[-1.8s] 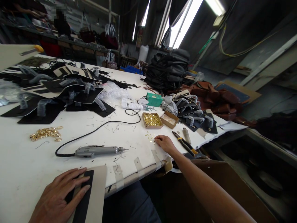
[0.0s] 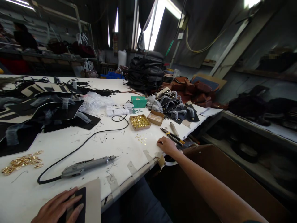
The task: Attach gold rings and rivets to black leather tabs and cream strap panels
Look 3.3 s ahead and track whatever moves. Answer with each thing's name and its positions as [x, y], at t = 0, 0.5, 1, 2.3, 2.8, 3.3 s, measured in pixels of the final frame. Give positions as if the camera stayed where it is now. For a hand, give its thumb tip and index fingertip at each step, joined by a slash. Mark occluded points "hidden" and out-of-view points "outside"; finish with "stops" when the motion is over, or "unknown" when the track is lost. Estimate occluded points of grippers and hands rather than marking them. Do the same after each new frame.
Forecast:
right hand: [159, 144]/[157, 145] [146, 143]/[145, 145] [147, 143]/[146, 144] [164, 140]/[163, 142] [160, 137]/[159, 135] [153, 137]/[153, 139]

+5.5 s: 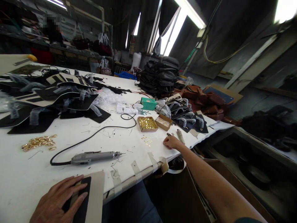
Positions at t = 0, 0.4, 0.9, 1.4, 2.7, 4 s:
right hand: [162, 143]/[163, 143] [162, 143]/[163, 143] [164, 144]/[165, 144] [150, 140]/[148, 140] [164, 138]/[163, 139] [147, 141]/[146, 142]

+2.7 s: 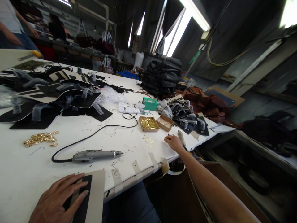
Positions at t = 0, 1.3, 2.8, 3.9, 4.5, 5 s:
right hand: [165, 139]/[164, 140] [148, 141]/[147, 143] [164, 145]/[164, 144] [153, 140]/[152, 140] [146, 140]/[146, 142] [146, 140]/[146, 141]

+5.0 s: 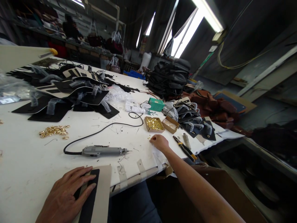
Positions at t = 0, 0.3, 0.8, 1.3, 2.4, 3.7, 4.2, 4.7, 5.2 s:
cream and black leather strap panel: [96, 198] [96, 198] [96, 198] [96, 201] outside outside outside outside outside
left hand: [94, 186]/[94, 176] [94, 186]/[94, 176] [93, 186]/[93, 176] [94, 185]/[94, 176] [91, 183]/[94, 176] [89, 182]/[91, 173] [88, 181]/[90, 172] [88, 181]/[90, 172] [88, 184]/[92, 171]
right hand: [151, 141]/[152, 141] [151, 140]/[152, 142] [153, 141]/[153, 142] [155, 144]/[155, 146] [150, 168]/[150, 169] [92, 177]/[91, 181] [92, 176]/[91, 179] [92, 175]/[94, 175] [92, 175]/[94, 177]

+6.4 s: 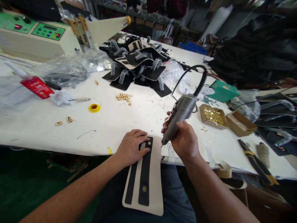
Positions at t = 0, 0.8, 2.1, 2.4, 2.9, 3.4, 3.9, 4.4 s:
cream and black leather strap panel: [145, 175] [144, 176] [144, 176] [145, 174] [148, 174] [142, 192] [152, 191] [155, 191]
grey corded electric screwdriver: [179, 118] [175, 123] [164, 121] [168, 122] [163, 124] stops
left hand: [147, 148]/[150, 139] [147, 148]/[149, 140] [147, 149]/[149, 142] [148, 150]/[149, 142] [151, 152]/[151, 150] [145, 160]/[146, 155] [149, 169]/[149, 157] [152, 168]/[153, 158]
right hand: [177, 118]/[168, 117] [151, 126]/[154, 133] [145, 127]/[150, 135] [151, 127]/[153, 132] [168, 132]/[168, 126] [140, 197]/[152, 166] [162, 168]/[163, 162] [165, 168]/[162, 169]

